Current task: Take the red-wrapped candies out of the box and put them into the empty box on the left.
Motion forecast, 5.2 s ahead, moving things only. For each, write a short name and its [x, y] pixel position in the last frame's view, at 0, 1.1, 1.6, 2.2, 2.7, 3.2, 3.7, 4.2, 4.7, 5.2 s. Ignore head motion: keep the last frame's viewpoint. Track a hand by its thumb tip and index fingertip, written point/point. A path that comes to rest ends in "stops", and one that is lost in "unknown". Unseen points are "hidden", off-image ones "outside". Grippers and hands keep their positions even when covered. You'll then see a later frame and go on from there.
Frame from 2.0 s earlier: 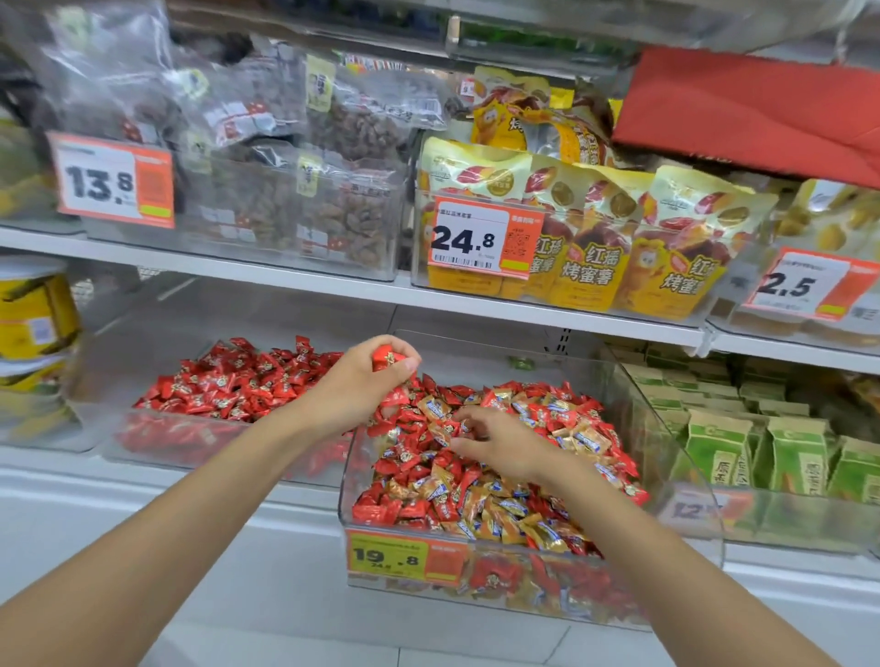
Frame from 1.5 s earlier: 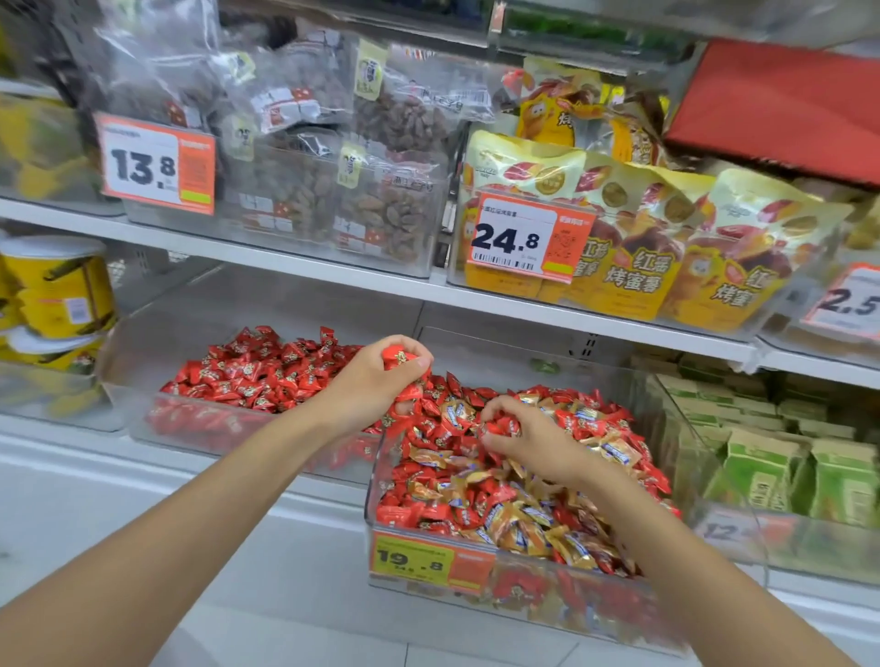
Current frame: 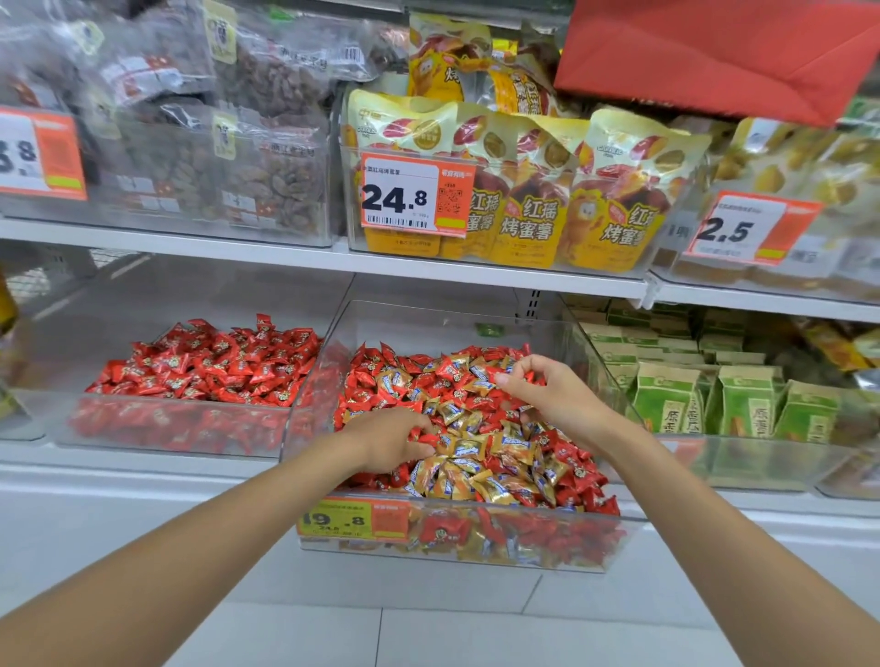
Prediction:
handful of red-wrapped candies: [417, 435] [372, 348] [345, 333] [345, 338] [242, 319] [166, 330] hidden hidden hidden hidden
handful of red-wrapped candies: [520, 374] [458, 403] [438, 415] [423, 412] [384, 344] [230, 320] hidden hidden hidden hidden
handful of red-wrapped candies: hidden hidden hidden hidden hidden hidden hidden [454, 375] [414, 374] [409, 366]
left hand: [437, 450]/[433, 431] [384, 341]/[390, 345] [356, 322]/[372, 324] [358, 326]/[375, 331] [248, 305]/[271, 308] [192, 337]/[198, 311] [308, 345]/[326, 327] [469, 387]/[465, 356] [431, 384]/[433, 358] [415, 370]/[426, 356]
right hand: [495, 373]/[514, 387] [436, 413]/[433, 409] [415, 423]/[408, 414] [408, 430]/[391, 385] [362, 348]/[361, 341] [208, 336]/[225, 302] [440, 368]/[432, 354] [536, 397]/[524, 379] [461, 422]/[459, 399] [491, 392]/[483, 359]

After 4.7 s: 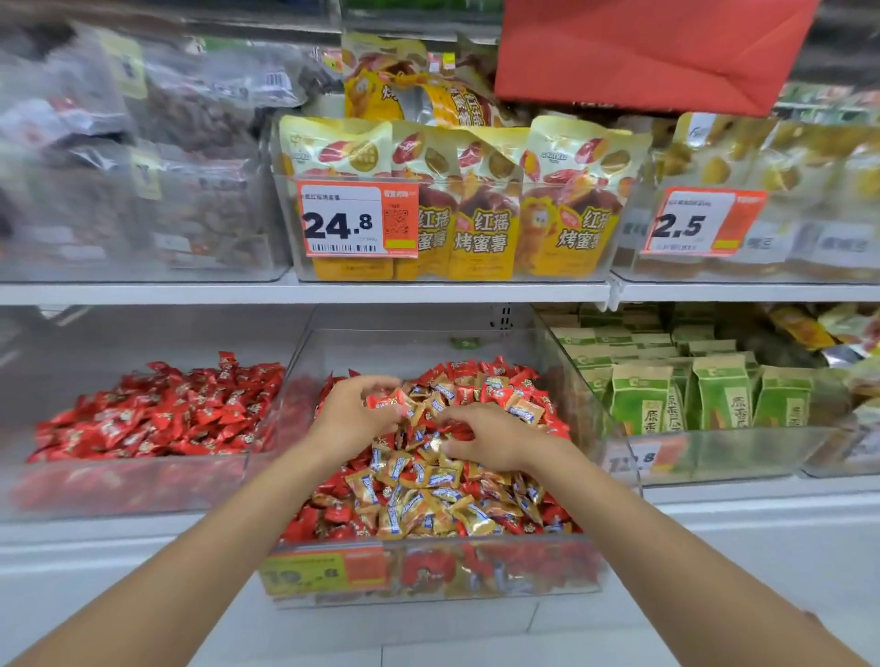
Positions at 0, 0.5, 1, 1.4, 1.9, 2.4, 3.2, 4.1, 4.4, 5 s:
handful of red-wrapped candies: [384, 402] [377, 394] [421, 415] [433, 440] [400, 419] [409, 429] [425, 425] [421, 423] [405, 428] [376, 428]
handful of red-wrapped candies: hidden [492, 398] [503, 398] [504, 424] [509, 405] [457, 423] [493, 401] [505, 410] [518, 462] [525, 417]
left hand: [402, 410]/[403, 382] [383, 398]/[394, 382] [432, 412]/[440, 405] [455, 458]/[452, 450] [411, 412]/[424, 418] [433, 445]/[415, 445] [440, 436]/[433, 414] [445, 432]/[440, 428] [435, 428]/[425, 433] [396, 437]/[408, 415]
right hand: [439, 446]/[435, 421] [464, 413]/[453, 378] [489, 401]/[481, 395] [466, 436]/[495, 438] [492, 413]/[471, 386] [444, 446]/[449, 430] [491, 398]/[481, 389] [486, 402]/[480, 415] [489, 491]/[488, 466] [507, 434]/[507, 438]

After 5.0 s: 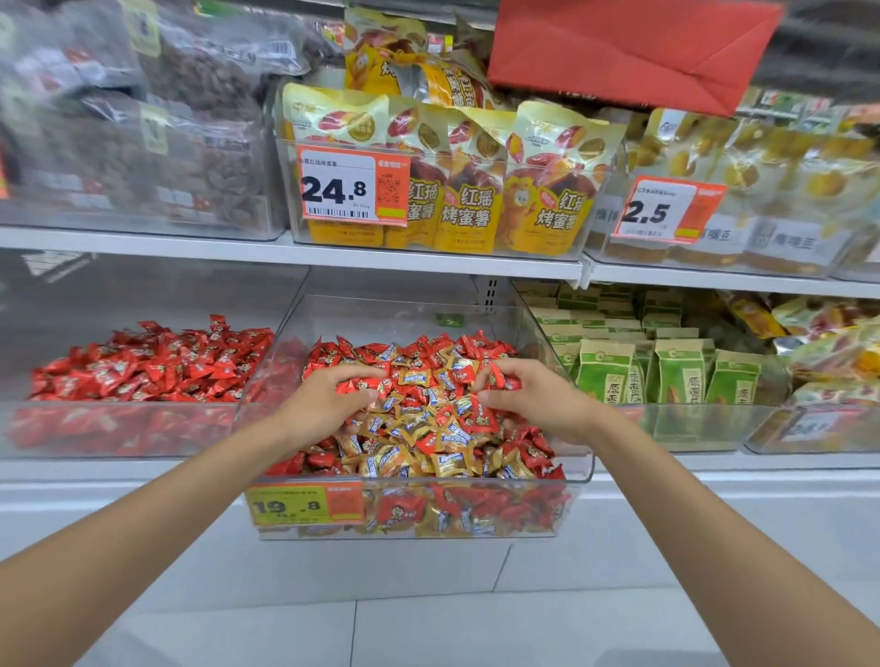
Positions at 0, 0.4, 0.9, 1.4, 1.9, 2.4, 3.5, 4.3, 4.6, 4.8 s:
handful of red-wrapped candies: [360, 385] [372, 351] [372, 366] [361, 358] [330, 369] [327, 383] [301, 367] [316, 392] stops
handful of red-wrapped candies: [496, 380] [492, 358] [421, 352] [432, 343] [451, 359] [433, 385] [438, 377] [440, 417] stops
left hand: [378, 393]/[390, 375] [394, 353]/[382, 336] [387, 372]/[379, 344] [376, 357]/[370, 355] [353, 368]/[350, 365] [350, 381]/[349, 377] [328, 367]/[328, 361] [343, 391]/[344, 383] [338, 386]/[340, 378] [338, 394]/[338, 385]
right hand: [479, 394]/[479, 398] [473, 368]/[473, 373] [420, 358]/[406, 331] [409, 351]/[413, 356] [432, 362]/[430, 366] [412, 403]/[433, 407] [429, 388]/[413, 385] [418, 435]/[430, 430] [417, 429]/[422, 435] [422, 435]/[418, 440]

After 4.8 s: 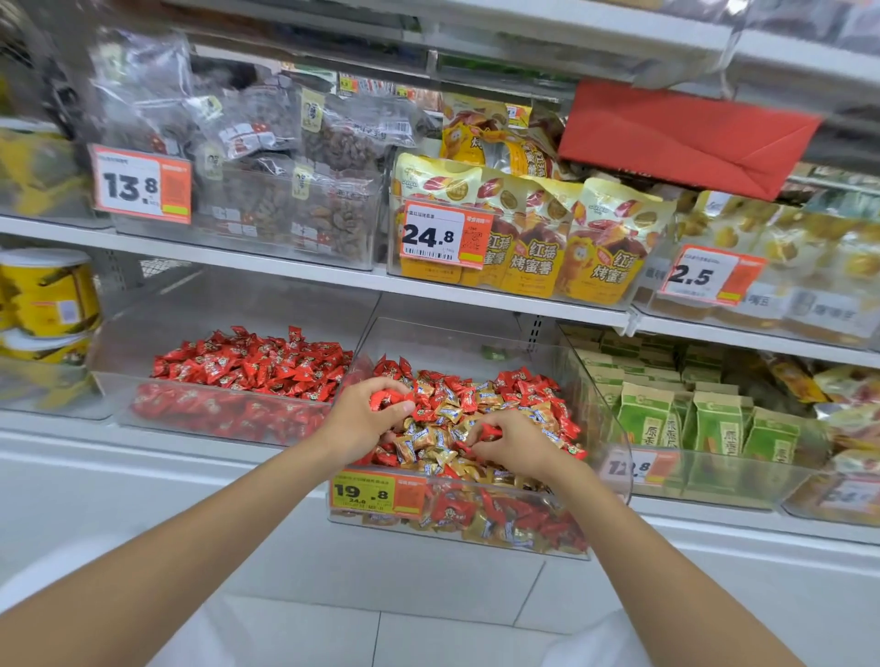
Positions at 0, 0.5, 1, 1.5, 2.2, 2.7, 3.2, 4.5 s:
handful of red-wrapped candies: [390, 399] [349, 350] [203, 332] hidden hidden hidden hidden hidden
handful of red-wrapped candies: [488, 433] [479, 371] [295, 336] hidden hidden hidden hidden hidden
handful of red-wrapped candies: hidden hidden hidden hidden [418, 381] [411, 373] [428, 397] [419, 381]
handful of red-wrapped candies: hidden hidden hidden hidden hidden hidden [512, 380] [488, 384]
left hand: [412, 403]/[412, 396] [373, 353]/[375, 346] [233, 335]/[222, 319] [358, 351]/[371, 334] [431, 388]/[413, 373] [429, 387]/[420, 373] [455, 418]/[435, 406] [443, 395]/[429, 388]
right hand: [474, 450]/[472, 454] [464, 374]/[457, 366] [272, 349]/[277, 326] [460, 370]/[455, 363] [499, 382]/[481, 377] [444, 407]/[451, 393] [494, 378]/[494, 380] [466, 390]/[461, 383]

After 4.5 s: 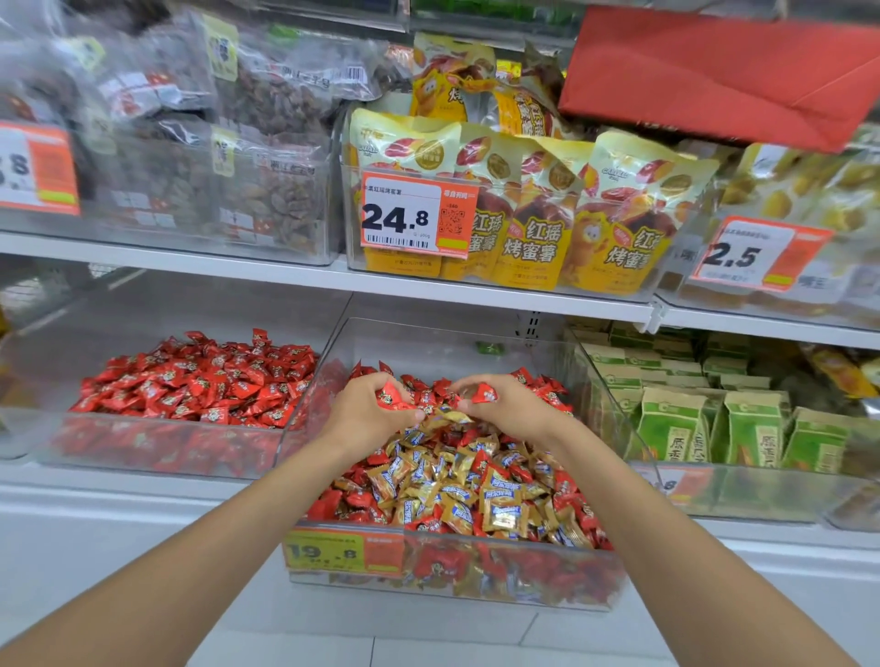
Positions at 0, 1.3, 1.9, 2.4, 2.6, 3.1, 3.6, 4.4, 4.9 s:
handful of red-wrapped candies: [396, 397] [435, 398] [469, 443] [456, 414] [458, 399] [541, 390] [526, 390] [411, 395] [414, 402]
handful of red-wrapped candies: [480, 395] [527, 416] [542, 441] [548, 418] [596, 388] [650, 391] [647, 389] [501, 425] [524, 401]
left hand: [426, 413]/[408, 404] [450, 403]/[449, 402] [493, 472]/[483, 462] [464, 419]/[485, 408] [484, 401]/[481, 418] [567, 396]/[545, 371] [549, 400]/[523, 374] [439, 397]/[412, 381] [441, 402]/[416, 388]
right hand: [454, 403]/[448, 394] [498, 435]/[512, 425] [508, 463]/[523, 463] [532, 433]/[526, 431] [568, 402]/[558, 397] [630, 399]/[620, 395] [626, 394]/[618, 391] [479, 434]/[483, 431] [500, 406]/[507, 405]

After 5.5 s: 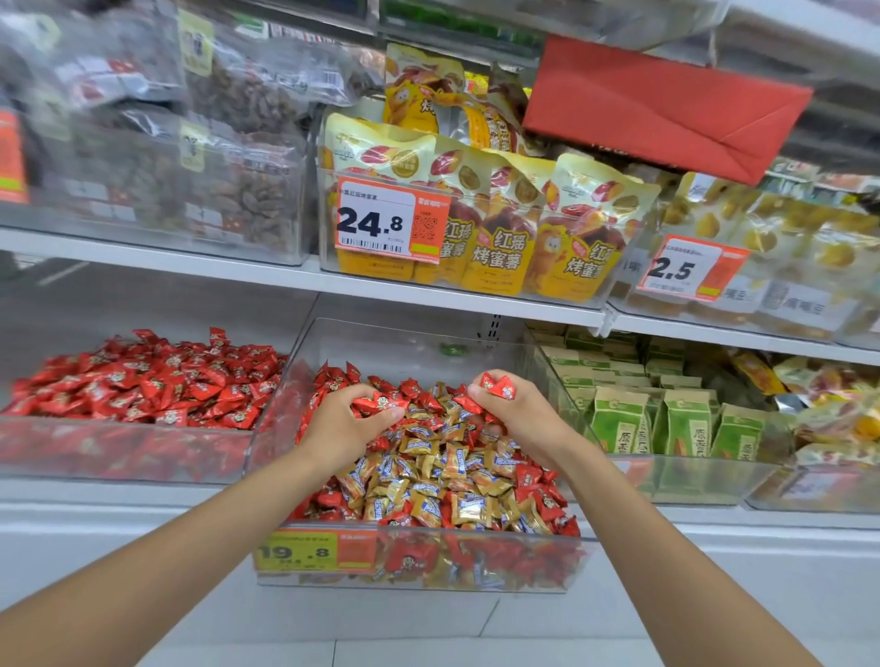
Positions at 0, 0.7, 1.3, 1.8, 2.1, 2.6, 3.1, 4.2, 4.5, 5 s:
handful of red-wrapped candies: [377, 404] [71, 332] hidden hidden hidden hidden hidden hidden hidden hidden
handful of red-wrapped candies: [495, 389] [235, 339] hidden hidden hidden hidden hidden hidden hidden hidden
handful of red-wrapped candies: hidden hidden hidden hidden [397, 408] [383, 390] [386, 415] [245, 357] [234, 353] [237, 362]
handful of red-wrapped candies: hidden hidden hidden hidden hidden [480, 381] [478, 391] [380, 411] [366, 384] [321, 409]
left hand: [403, 406]/[380, 393] [110, 336]/[78, 341] [182, 365]/[188, 343] [379, 403]/[380, 381] [409, 418]/[405, 391] [407, 390]/[398, 383] [406, 429]/[387, 402] [269, 340]/[274, 369] [256, 334]/[261, 362] [258, 345]/[264, 371]
right hand: [469, 389]/[469, 398] [203, 355]/[208, 358] [311, 352]/[314, 334] [465, 414]/[451, 408] [428, 428]/[418, 406] [468, 392]/[472, 379] [467, 403]/[463, 392] [366, 422]/[360, 414] [354, 382]/[342, 371] [309, 435]/[311, 400]

